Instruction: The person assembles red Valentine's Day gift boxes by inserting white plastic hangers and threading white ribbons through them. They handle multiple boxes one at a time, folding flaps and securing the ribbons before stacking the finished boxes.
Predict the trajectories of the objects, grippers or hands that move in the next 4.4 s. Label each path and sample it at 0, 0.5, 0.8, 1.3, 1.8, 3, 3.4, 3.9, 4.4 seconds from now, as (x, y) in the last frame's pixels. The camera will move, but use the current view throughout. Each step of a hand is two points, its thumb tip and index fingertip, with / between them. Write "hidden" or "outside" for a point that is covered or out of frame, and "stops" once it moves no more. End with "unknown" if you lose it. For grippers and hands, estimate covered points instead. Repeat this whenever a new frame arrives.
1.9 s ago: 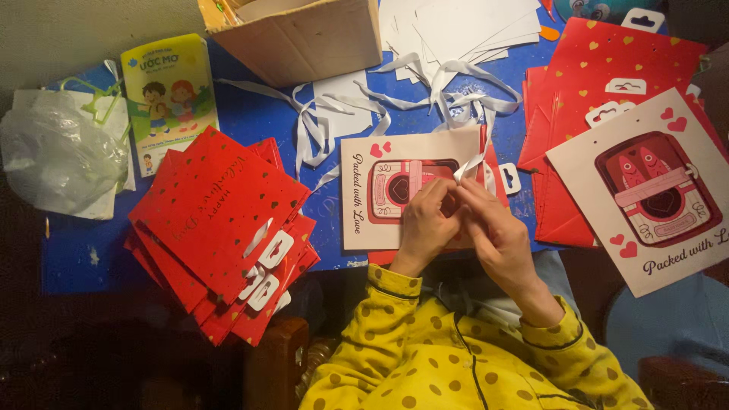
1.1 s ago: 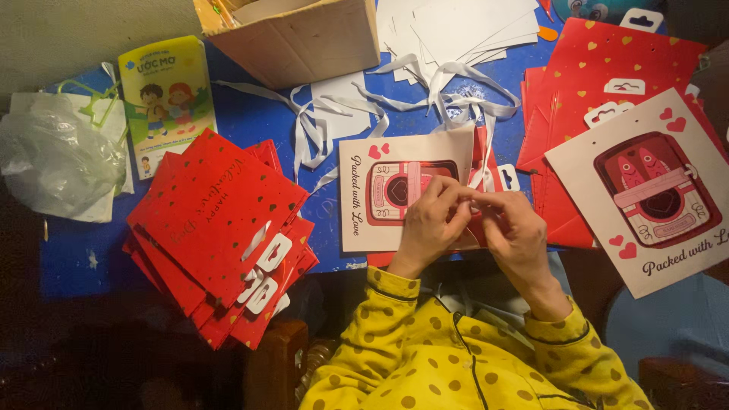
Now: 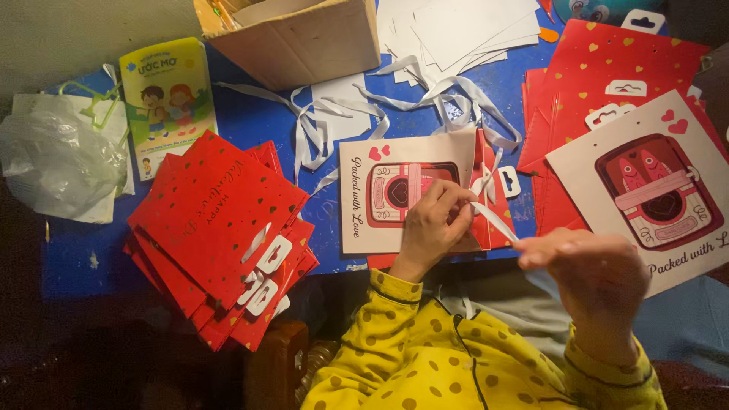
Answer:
white ribbon: (487, 212) (595, 256) (641, 289) (467, 218) (464, 209) (463, 224) (463, 224) (462, 222) (465, 217)
left hand: (469, 207)/(471, 197) (475, 208)/(474, 200) (469, 206)/(462, 193) (456, 217)/(461, 201) (464, 216)/(454, 217) (462, 211)/(456, 212) (458, 212)/(456, 211) (456, 210)/(453, 211) (448, 201)/(445, 203)
right hand: (561, 261)/(566, 249) outside/(726, 280) (674, 282)/(669, 260) (465, 210)/(455, 201) (471, 203)/(470, 193) (472, 216)/(470, 210) (471, 217)/(469, 212) (470, 216)/(471, 208) (459, 221)/(466, 213)

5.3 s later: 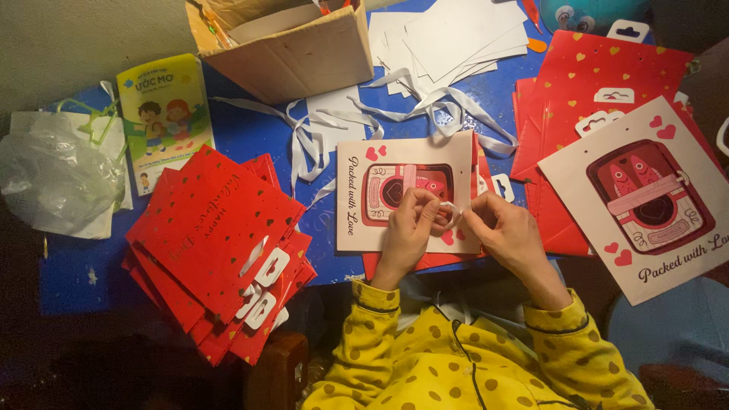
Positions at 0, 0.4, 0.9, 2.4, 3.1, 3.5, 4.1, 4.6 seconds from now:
white ribbon: (451, 214) (449, 213) (449, 212) (436, 221) (432, 231) (431, 229) (429, 227) (435, 231)
left hand: (435, 201)/(436, 203) (431, 200)/(432, 202) (431, 200)/(432, 201) (458, 216)/(455, 208) (456, 209)/(449, 208) (451, 206)/(444, 205) (447, 203)/(442, 201) (451, 210)/(446, 207)

